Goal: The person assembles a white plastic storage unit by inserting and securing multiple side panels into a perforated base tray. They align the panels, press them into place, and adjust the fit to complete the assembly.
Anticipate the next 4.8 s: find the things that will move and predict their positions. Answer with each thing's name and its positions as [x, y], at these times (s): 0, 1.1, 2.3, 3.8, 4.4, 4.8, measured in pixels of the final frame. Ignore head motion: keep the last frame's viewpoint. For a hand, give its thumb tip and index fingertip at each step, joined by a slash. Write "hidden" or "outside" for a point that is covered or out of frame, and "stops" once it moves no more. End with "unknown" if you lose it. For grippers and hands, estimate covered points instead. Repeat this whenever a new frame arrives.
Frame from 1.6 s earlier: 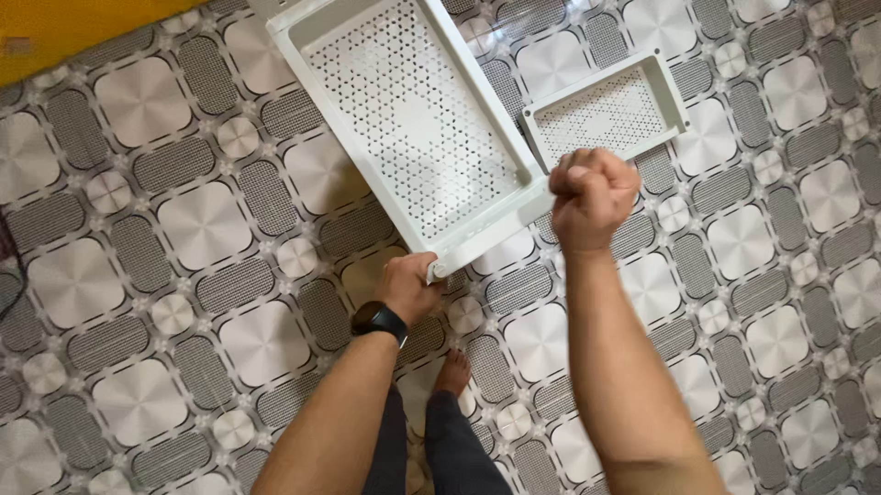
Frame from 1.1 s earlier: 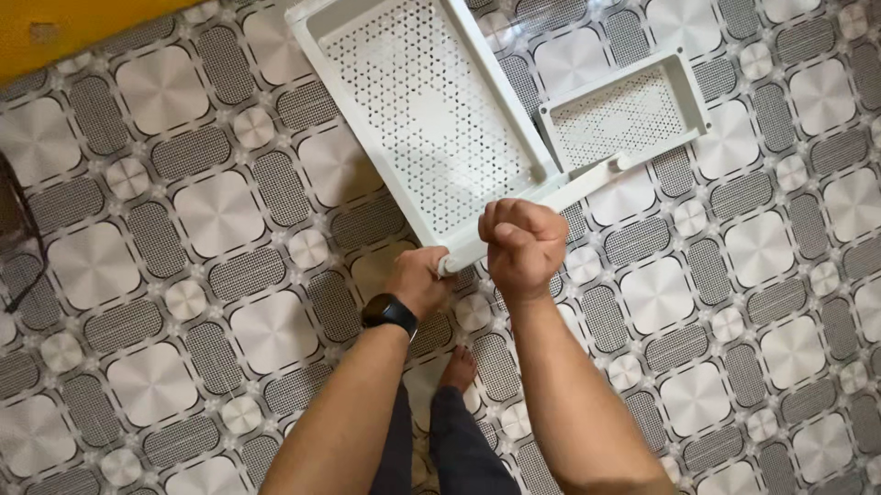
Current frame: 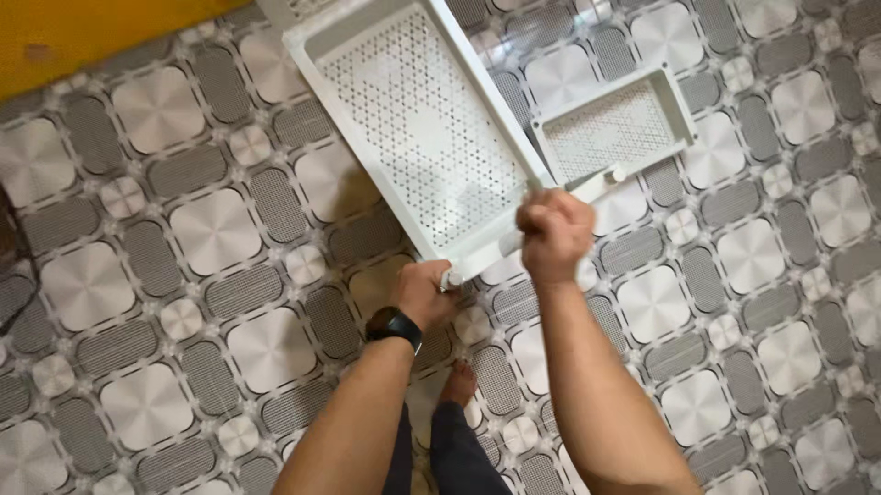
white plastic storage rack with perforated tray and side panels: [427, 135] [420, 129] [421, 133] [414, 130] stops
right hand: [542, 205]/[550, 226] [560, 188]/[558, 203] [528, 209]/[533, 228] [486, 233]/[494, 252] [600, 162]/[604, 187] [520, 216]/[522, 237]

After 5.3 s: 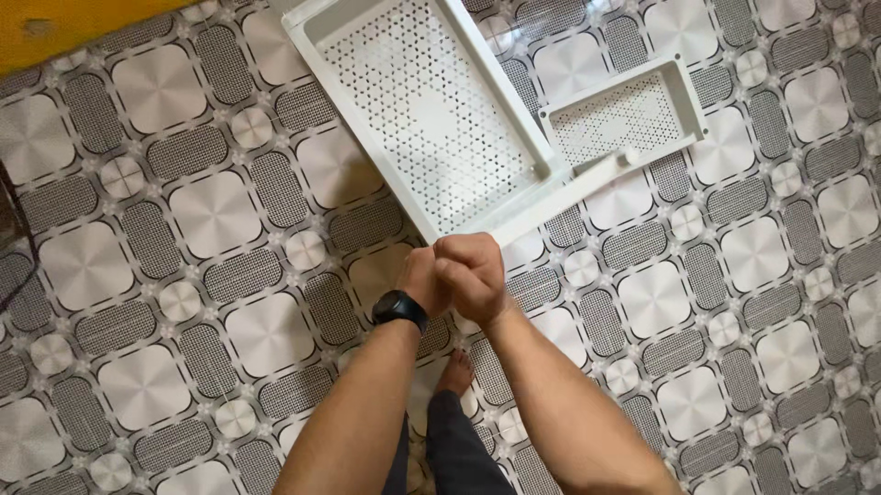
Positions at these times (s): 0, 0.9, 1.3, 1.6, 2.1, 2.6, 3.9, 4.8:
left hand: [470, 270]/[463, 258] [472, 268]/[459, 263] [471, 265]/[474, 227] [479, 242]/[475, 242] [470, 247]/[467, 247] [466, 244]/[465, 244] stops
right hand: [447, 271]/[463, 276] [525, 220]/[530, 237] [516, 203]/[524, 223] [536, 198]/[544, 216] [570, 171]/[577, 195] [587, 164]/[595, 188] [653, 108]/[652, 137] [608, 151]/[613, 175]

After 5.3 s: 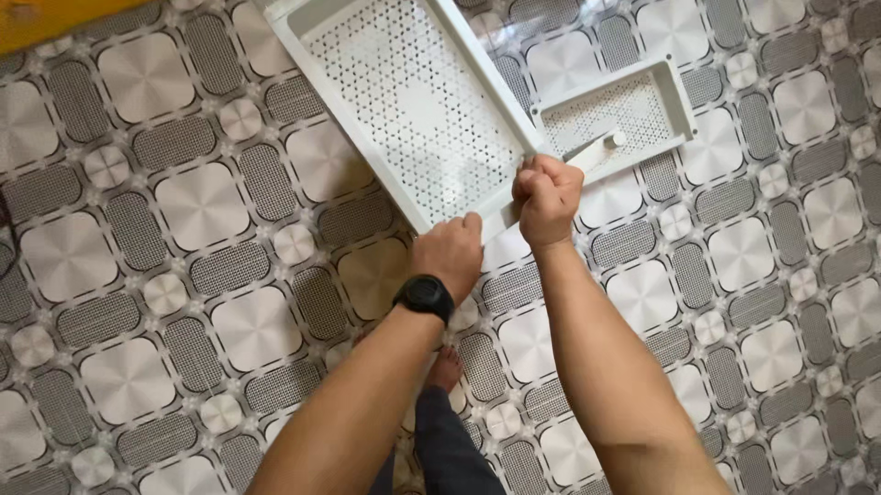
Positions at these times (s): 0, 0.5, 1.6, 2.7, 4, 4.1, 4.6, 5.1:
white plastic storage rack with perforated tray and side panels: [412, 110] [408, 111] [415, 113] [418, 105] [408, 97] [408, 103] [415, 140] [413, 150]
left hand: [469, 236]/[467, 234] [476, 255]/[455, 242] [470, 247]/[465, 238] [474, 256]/[455, 253] [467, 255]/[452, 248] [468, 258]/[450, 244] [345, 311]/[343, 257] [527, 299]/[520, 276]
right hand: [527, 178]/[534, 200] [495, 225]/[508, 240] [457, 247]/[466, 253] [532, 211]/[536, 232] [494, 215]/[495, 236] [500, 223]/[501, 243] [542, 261]/[513, 270] [491, 265]/[493, 281]

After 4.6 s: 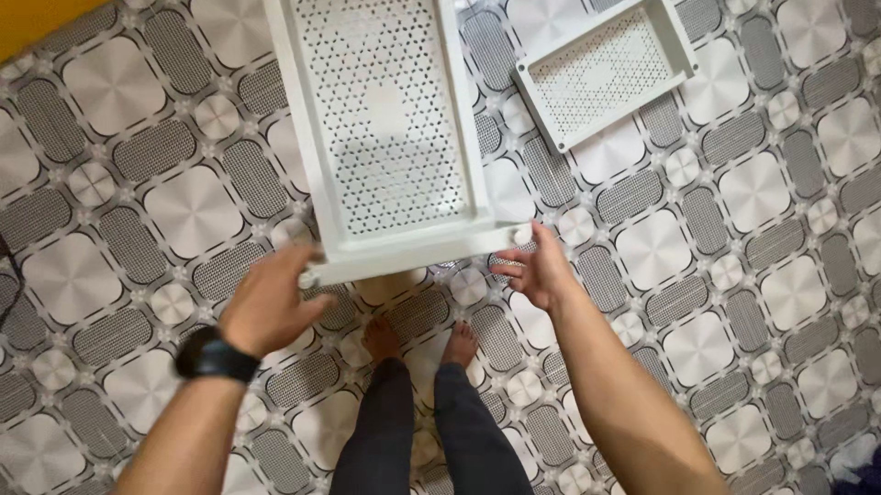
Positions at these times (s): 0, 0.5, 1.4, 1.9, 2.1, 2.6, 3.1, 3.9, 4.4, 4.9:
white plastic storage rack with perforated tray and side panels: [384, 117] [387, 129] [405, 106] [399, 124] [397, 124] [398, 114] [396, 118] [384, 125] [388, 126] [394, 116]
left hand: [337, 303]/[327, 249] [522, 266]/[512, 243] [439, 278]/[415, 240] [488, 269]/[480, 257] [488, 263]/[480, 257] [483, 263]/[476, 256] [481, 250]/[477, 245] [479, 252]/[473, 245] [491, 259]/[477, 234] [533, 337]/[508, 267]
right hand: [536, 225]/[508, 239] [487, 237]/[491, 253] [570, 194]/[555, 213] [480, 263]/[461, 264] [476, 262]/[453, 264] [474, 260]/[457, 260] [448, 273]/[430, 269] [479, 260]/[468, 258] [516, 205]/[504, 203] [472, 235]/[503, 207]

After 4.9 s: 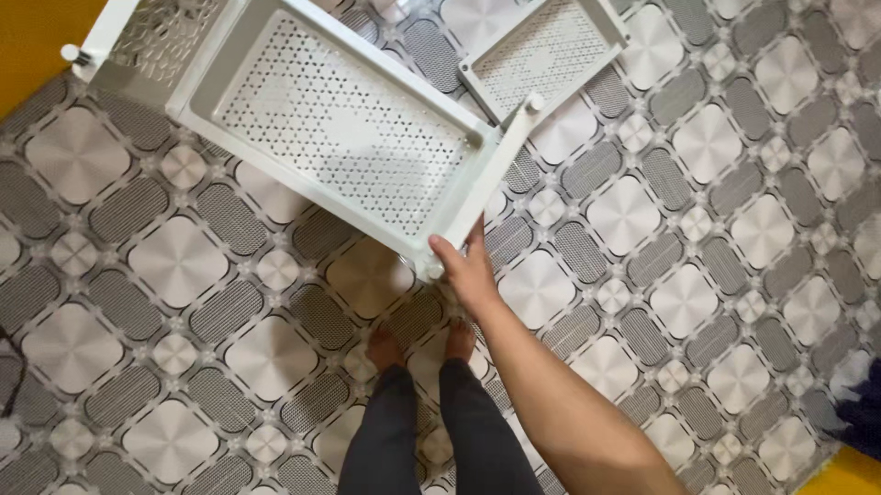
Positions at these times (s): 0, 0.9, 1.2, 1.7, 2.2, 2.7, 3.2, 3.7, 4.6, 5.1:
white plastic storage rack with perforated tray and side panels: [341, 133] [328, 130] [336, 133] [350, 132] [336, 133] [340, 125] [332, 141] [324, 134] stops
left hand: [495, 340]/[462, 273] [461, 275]/[435, 227] [434, 258]/[432, 248] [442, 255]/[435, 249] [441, 241]/[435, 246] [444, 244]/[437, 245] [444, 246]/[443, 249] [441, 271]/[434, 256] [443, 262]/[440, 256] [450, 268]/[436, 255]
right hand: [440, 239]/[469, 205] [466, 193]/[483, 167] [492, 178]/[524, 147] [512, 145]/[533, 106] [546, 84]/[516, 121] [537, 99]/[524, 122] [496, 161]/[498, 179] [478, 171]/[493, 187] [465, 214]/[491, 234] [462, 253]/[490, 268]

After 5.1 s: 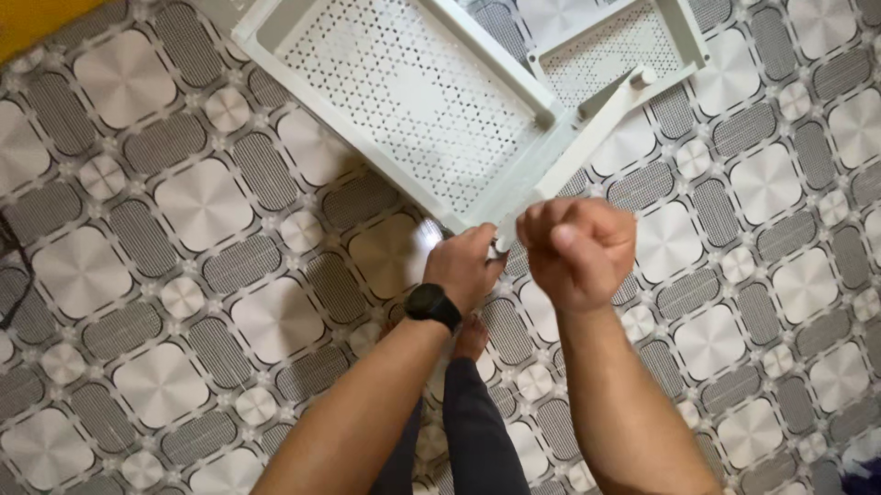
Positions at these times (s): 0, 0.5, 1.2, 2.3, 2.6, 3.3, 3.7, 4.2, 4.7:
white plastic storage rack with perforated tray and side panels: [410, 102] [405, 94] [409, 101] [407, 89] [403, 92] [397, 91] [397, 84] [394, 91] [387, 101]
left hand: [507, 253]/[494, 237] [489, 242]/[482, 237] [504, 245]/[484, 234] [485, 251]/[472, 239] [480, 250]/[467, 239] [470, 242]/[466, 237] stops
right hand: [556, 233]/[573, 255] [518, 240]/[533, 257] [553, 171]/[574, 192] [555, 171]/[567, 192] [528, 212]/[539, 228] [570, 120]/[578, 147] [524, 185]/[542, 205] [540, 146]/[541, 165] [586, 103]/[596, 136]

